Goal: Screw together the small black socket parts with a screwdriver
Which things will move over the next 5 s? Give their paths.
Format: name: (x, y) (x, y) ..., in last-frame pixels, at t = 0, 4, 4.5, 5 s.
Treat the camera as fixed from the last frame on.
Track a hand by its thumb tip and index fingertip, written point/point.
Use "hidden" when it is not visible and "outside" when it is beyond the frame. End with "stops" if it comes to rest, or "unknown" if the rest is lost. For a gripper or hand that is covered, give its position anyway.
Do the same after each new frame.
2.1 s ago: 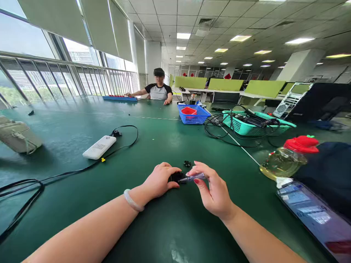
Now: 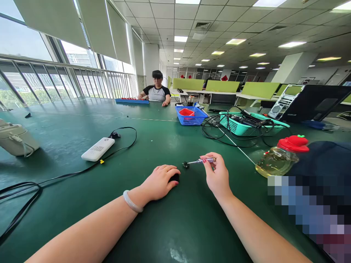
small clear-handled screwdriver: (203, 161) hidden hidden (205, 153)
left hand: (176, 182)/(180, 175) (173, 179)/(178, 171) (173, 178)/(178, 165) (177, 180)/(177, 169)

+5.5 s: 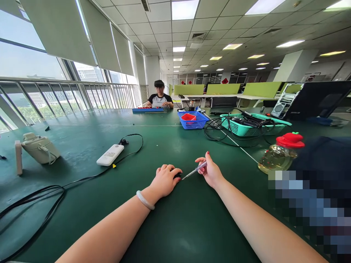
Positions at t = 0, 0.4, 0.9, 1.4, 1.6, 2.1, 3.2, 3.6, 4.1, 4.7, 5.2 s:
small clear-handled screwdriver: (195, 170) (196, 170) (195, 170) (195, 170) (195, 170) (195, 170) (194, 170) (194, 170) (198, 159) (197, 171) (195, 175)
black socket body: (177, 175) (156, 179) (106, 171) (101, 181) (100, 182) (103, 183) (102, 183) (101, 185) (164, 169) (181, 172) (181, 171)
left hand: (180, 178)/(182, 173) (156, 181)/(160, 177) (107, 171)/(111, 166) (95, 175)/(99, 172) (97, 177)/(100, 174) (100, 179)/(103, 175) (102, 184)/(100, 174) (104, 185)/(100, 177) (164, 171)/(165, 164) (183, 176)/(183, 166) (184, 175)/(184, 169)
right hand: (207, 150)/(197, 162) (208, 151)/(197, 161) (209, 151)/(196, 161) (207, 150)/(196, 161) (207, 150)/(196, 161) (206, 151)/(196, 161) (206, 151)/(196, 162) (206, 151)/(196, 162) (198, 158)/(198, 158) (189, 169)/(193, 176) (186, 171)/(190, 177)

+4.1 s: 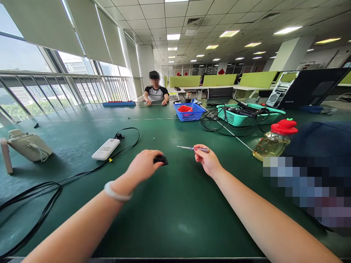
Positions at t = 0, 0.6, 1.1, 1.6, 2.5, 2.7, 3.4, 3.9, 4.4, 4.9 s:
small clear-handled screwdriver: (194, 149) (193, 160) (191, 164) (189, 168) (194, 161) (194, 162) (198, 158) (197, 157) (200, 151) (197, 154)
black socket body: (160, 160) (178, 162) stops
left hand: (160, 162)/(162, 156) (180, 167)/(180, 156) (181, 166)/(180, 160) stops
right hand: (194, 148)/(194, 148) (185, 158)/(189, 165) (182, 160)/(187, 167) (180, 165)/(184, 170) (187, 156)/(191, 167) (187, 156)/(190, 168) (192, 150)/(194, 162) (194, 147)/(195, 160) (195, 145)/(196, 151) (195, 145)/(193, 155)

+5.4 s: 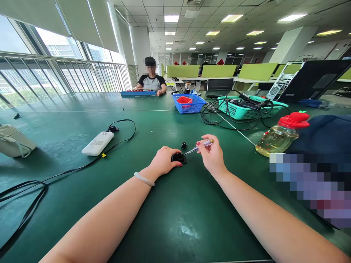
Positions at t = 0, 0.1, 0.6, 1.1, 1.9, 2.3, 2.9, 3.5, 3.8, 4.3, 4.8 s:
small clear-handled screwdriver: (200, 147) (201, 147) (198, 151) (194, 152) (187, 158) (188, 157) (190, 151) (202, 140) (201, 141) (199, 142) (204, 143)
left hand: (181, 164)/(182, 153) (181, 164)/(181, 152) (180, 163)/(183, 152) (180, 164)/(181, 153) (180, 163)/(179, 161) (181, 164)/(181, 160) (181, 162)/(184, 153) (169, 151)/(174, 146) (172, 151)/(174, 152) (180, 159)/(180, 156) (181, 161)/(183, 151)
right hand: (197, 142)/(201, 139) (200, 141)/(205, 136) (194, 149)/(198, 140) (189, 153)/(187, 146) (182, 159)/(176, 152) (187, 159)/(181, 152) (190, 151)/(188, 144) (204, 138)/(207, 140) (205, 139)/(205, 139) (202, 139)/(202, 140) (212, 138)/(213, 137)

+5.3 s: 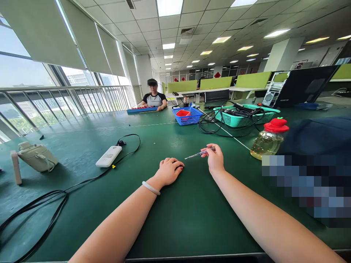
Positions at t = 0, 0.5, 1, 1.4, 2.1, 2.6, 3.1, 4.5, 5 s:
black socket body: (178, 167) (142, 188) (97, 179) (88, 185) (92, 183) (93, 184) (98, 184) stops
left hand: (182, 167)/(185, 167) (143, 186)/(149, 187) (102, 180)/(104, 175) (92, 181)/(85, 180) (98, 181)/(98, 177) (97, 180)/(97, 175) (94, 180)/(99, 175) (89, 188)/(87, 189) (81, 182)/(79, 179)

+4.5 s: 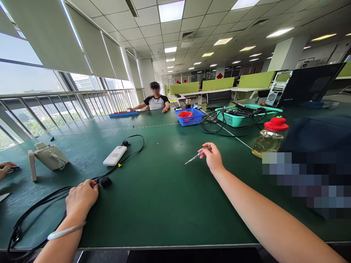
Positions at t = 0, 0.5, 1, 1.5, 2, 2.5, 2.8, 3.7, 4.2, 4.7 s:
small clear-handled screwdriver: (198, 156) (198, 156) (198, 156) (198, 155) (198, 156) (196, 156) (190, 157) (194, 158) stops
black socket body: (106, 182) (106, 182) (106, 179) (104, 180) (103, 182) (125, 172) (176, 161) (180, 164) stops
left hand: (97, 184)/(95, 186) (90, 179)/(88, 176) (104, 181)/(107, 167) (100, 184)/(105, 169) (104, 184)/(105, 172) (127, 174)/(129, 165) (173, 163)/(180, 153) (181, 167)/(181, 155) (181, 167)/(181, 161) (181, 167)/(180, 161)
right hand: (203, 148)/(203, 146) (202, 147)/(203, 147) (203, 148)/(203, 146) (203, 148)/(203, 146) (203, 148)/(203, 146) (195, 152)/(192, 147) (188, 158)/(184, 155) (193, 150)/(194, 158) (186, 158)/(189, 165) (188, 156)/(194, 166)

